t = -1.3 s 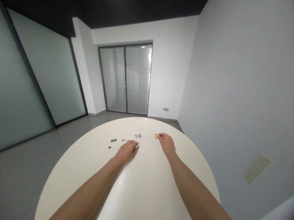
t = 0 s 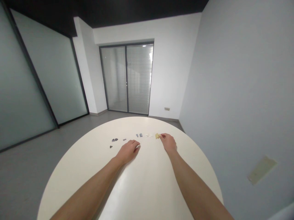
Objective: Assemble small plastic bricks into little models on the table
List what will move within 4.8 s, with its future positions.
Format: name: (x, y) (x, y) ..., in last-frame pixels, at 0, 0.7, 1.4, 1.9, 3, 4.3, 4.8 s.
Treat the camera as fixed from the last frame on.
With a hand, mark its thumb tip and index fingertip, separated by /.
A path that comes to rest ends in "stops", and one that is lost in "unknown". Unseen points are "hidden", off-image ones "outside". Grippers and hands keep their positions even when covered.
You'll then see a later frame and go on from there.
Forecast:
small light grey brick piece: (124, 139) (124, 139) (124, 139) (125, 140) (136, 145) (139, 146) (138, 147)
left hand: (139, 147)/(140, 147) (136, 145)/(137, 145) (124, 142)/(120, 141) (125, 142)/(126, 141) (134, 146)/(136, 146) stops
right hand: (161, 136)/(161, 136) (155, 142)/(154, 140) (150, 143)/(149, 144) (150, 143)/(148, 144) (141, 150)/(139, 147) (140, 149)/(138, 148) (145, 147)/(145, 140)

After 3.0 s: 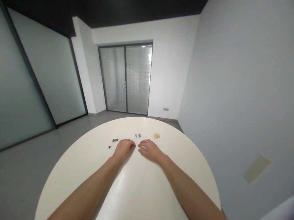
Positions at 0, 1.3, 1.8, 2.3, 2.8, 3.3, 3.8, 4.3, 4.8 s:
right hand: (139, 149)/(137, 147) (139, 149)/(136, 148) (143, 147)/(143, 139) (142, 147)/(143, 140) (140, 149)/(138, 147) stops

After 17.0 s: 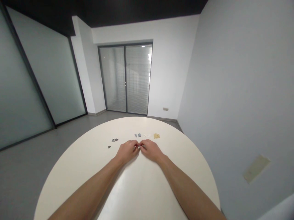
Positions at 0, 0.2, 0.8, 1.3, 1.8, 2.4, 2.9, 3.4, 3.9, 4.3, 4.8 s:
small light grey brick piece: (139, 145) (139, 145) (138, 143) (138, 143) (139, 143) (139, 142) (138, 137) stops
right hand: (141, 147)/(140, 147) (142, 147)/(140, 146) (141, 145)/(140, 144) (141, 145)/(140, 144) (142, 146)/(139, 144) (142, 143)/(140, 142) (140, 137)/(139, 138) (139, 134)/(139, 136) (136, 136)/(136, 136) (137, 136)/(137, 137) (142, 142)/(140, 142)

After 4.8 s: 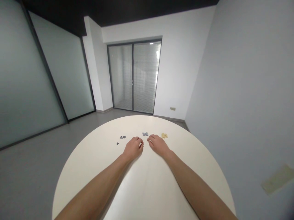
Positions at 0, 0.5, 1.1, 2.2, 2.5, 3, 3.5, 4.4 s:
dark grey brick assembly: (124, 137) (125, 137) (125, 137) (144, 143) stops
left hand: (142, 144)/(143, 144) (132, 140)/(127, 136) (132, 140)/(128, 139) (142, 144)/(145, 140) (143, 145)/(146, 143) stops
right hand: (150, 141)/(147, 141) (150, 144)/(148, 143) (150, 143)/(148, 142) (147, 145)/(146, 144) (147, 143)/(146, 142) (150, 147)/(146, 144) (147, 142)/(145, 142) (146, 143)/(145, 143)

